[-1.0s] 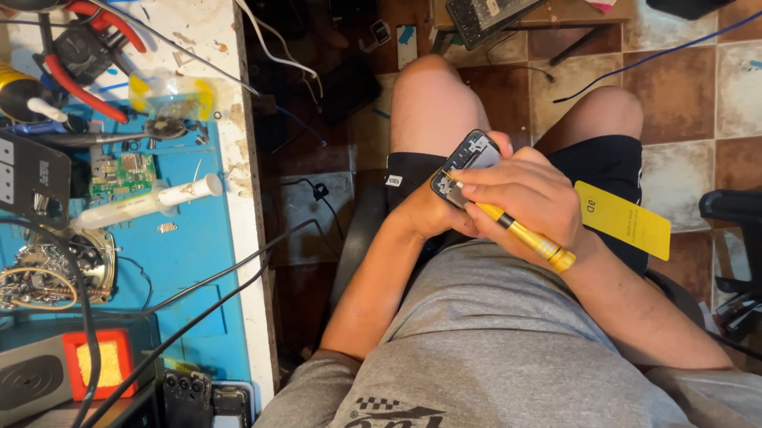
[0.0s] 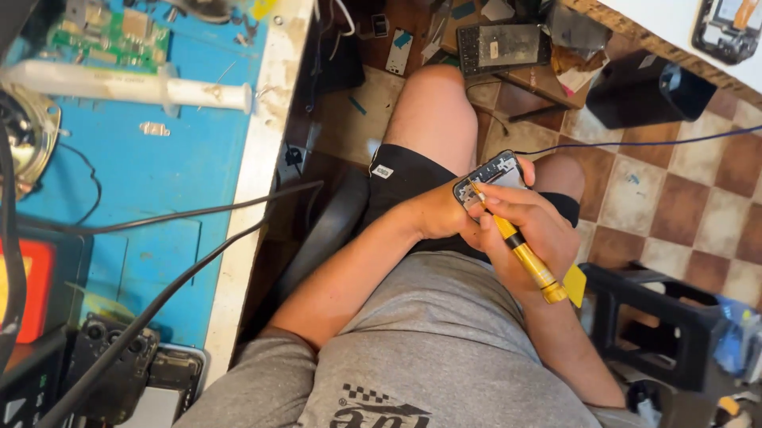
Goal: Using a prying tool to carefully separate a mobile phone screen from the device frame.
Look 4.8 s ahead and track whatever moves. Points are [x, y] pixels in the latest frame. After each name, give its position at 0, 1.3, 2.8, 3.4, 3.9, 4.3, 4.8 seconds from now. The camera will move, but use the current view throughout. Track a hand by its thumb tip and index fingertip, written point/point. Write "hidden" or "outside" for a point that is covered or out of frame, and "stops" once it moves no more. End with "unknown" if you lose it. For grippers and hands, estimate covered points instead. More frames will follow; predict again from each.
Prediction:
black disassembled phone frame: [495, 187] [491, 192] [492, 202] [489, 206] [507, 244] [496, 255] [502, 259]
gold-handled prying tool: [519, 245] [520, 251] [545, 238] [548, 233] [614, 242] [545, 204] [557, 213]
left hand: [501, 241]/[528, 169] [503, 253]/[526, 182] [505, 265]/[531, 196] [502, 267]/[527, 199] [480, 271]/[532, 231] [492, 292]/[506, 255] [505, 305]/[525, 261]
right hand: [482, 212]/[484, 204] [484, 214]/[484, 210] [514, 196]/[515, 196] [518, 197]/[517, 196] [571, 183]/[565, 198] [505, 193]/[537, 200] [508, 199]/[541, 213]

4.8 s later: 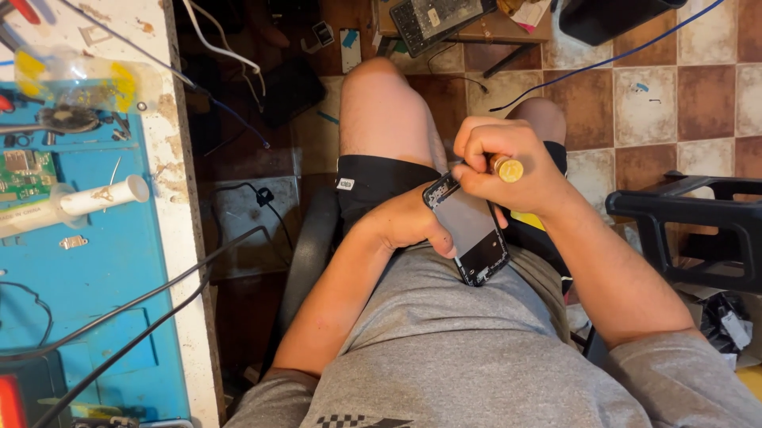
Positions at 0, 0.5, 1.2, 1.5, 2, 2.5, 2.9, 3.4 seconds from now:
gold-handled prying tool: [502, 168] [493, 163] [488, 200] [468, 197] [511, 147] [460, 181] [463, 182] [501, 155]
left hand: [480, 275]/[493, 223] [479, 274]/[496, 217] [471, 273]/[498, 209] [473, 275]/[494, 211] [448, 258]/[484, 196] [465, 262]/[477, 214] [470, 265]/[475, 216] [471, 273]/[491, 212]
right hand: [452, 167]/[486, 172] [459, 164]/[482, 166] [455, 159]/[464, 166] [446, 155]/[468, 163] [484, 126]/[477, 116] [432, 177]/[441, 170] [431, 178]/[447, 174] [457, 147]/[457, 151]

